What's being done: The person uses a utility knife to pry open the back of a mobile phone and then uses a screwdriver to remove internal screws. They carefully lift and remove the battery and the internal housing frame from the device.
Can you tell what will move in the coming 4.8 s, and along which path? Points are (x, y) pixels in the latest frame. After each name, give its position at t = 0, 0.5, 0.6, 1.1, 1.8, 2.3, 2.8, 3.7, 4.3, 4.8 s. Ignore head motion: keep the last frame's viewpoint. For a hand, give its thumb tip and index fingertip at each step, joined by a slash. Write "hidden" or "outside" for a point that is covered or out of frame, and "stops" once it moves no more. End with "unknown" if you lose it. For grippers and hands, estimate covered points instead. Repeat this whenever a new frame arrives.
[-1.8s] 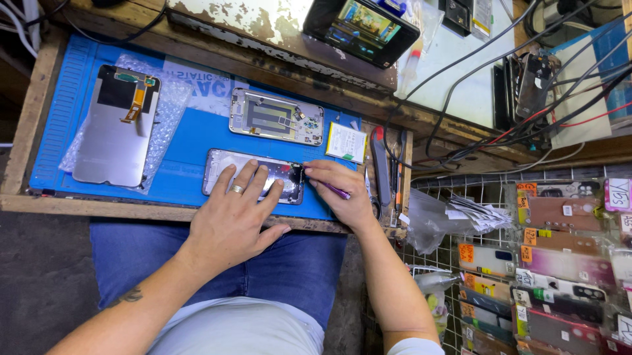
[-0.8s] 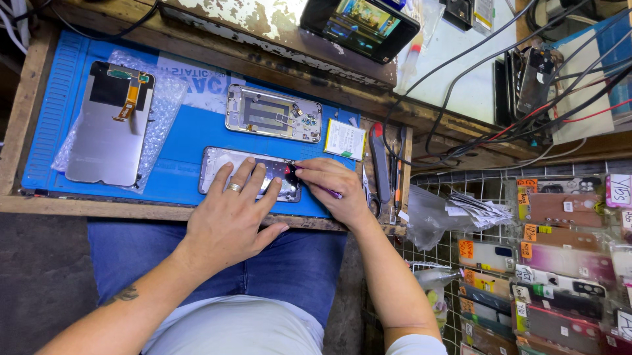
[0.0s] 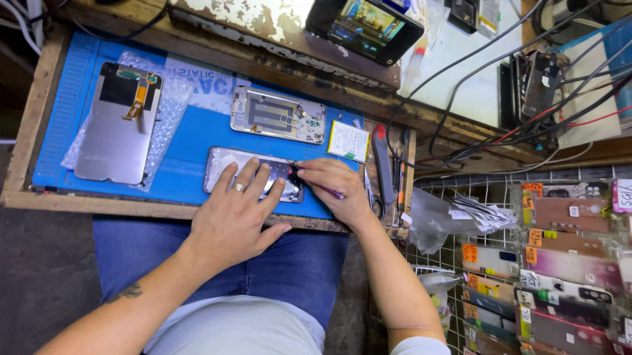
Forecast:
purple-handled precision knife: (324, 187) (317, 183) (317, 183) (315, 173) (340, 156) (334, 171) (330, 179) (335, 200) (336, 179) (334, 180)
right hand: (310, 185)/(301, 174) (302, 181)/(295, 171) (300, 181)/(292, 170) (297, 165)/(295, 152) (322, 144)/(322, 134) (314, 169)/(312, 158) (311, 172)/(309, 161) (322, 180)/(317, 170) (317, 172)/(316, 161) (314, 175)/(316, 165)

